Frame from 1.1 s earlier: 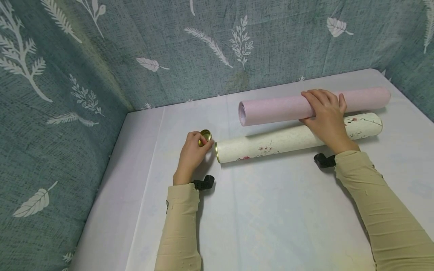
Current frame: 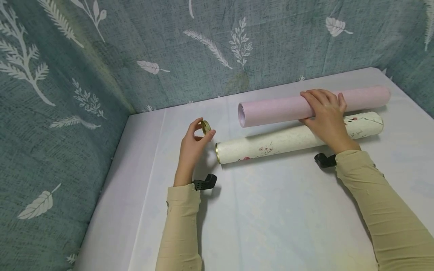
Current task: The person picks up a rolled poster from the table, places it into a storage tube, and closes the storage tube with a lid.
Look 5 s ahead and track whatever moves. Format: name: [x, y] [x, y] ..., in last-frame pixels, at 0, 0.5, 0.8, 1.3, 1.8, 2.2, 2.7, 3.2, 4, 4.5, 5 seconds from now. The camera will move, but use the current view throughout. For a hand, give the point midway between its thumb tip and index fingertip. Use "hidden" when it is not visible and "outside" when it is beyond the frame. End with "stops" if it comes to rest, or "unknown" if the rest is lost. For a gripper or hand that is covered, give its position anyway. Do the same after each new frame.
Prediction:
gold metal lid: [206, 128] [215, 125] [212, 123] [225, 114] [231, 113] [236, 113] [241, 114] stops
left hand: [203, 123] [212, 122] [211, 120] [224, 112] [229, 107] [233, 110] [239, 111] [236, 107] [236, 110] stops

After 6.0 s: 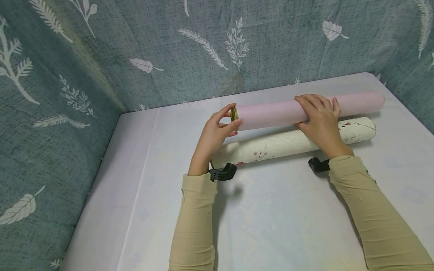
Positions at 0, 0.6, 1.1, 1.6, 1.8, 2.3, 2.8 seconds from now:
pink storage tube: [311, 110] [298, 109] [286, 110] [276, 114] stops
gold metal lid: [235, 118] [224, 117] [212, 117] [202, 125] [203, 127] [205, 129] [207, 128]
left hand: [233, 112] [222, 120] [210, 124] [200, 128] [201, 129] [202, 131] [204, 128]

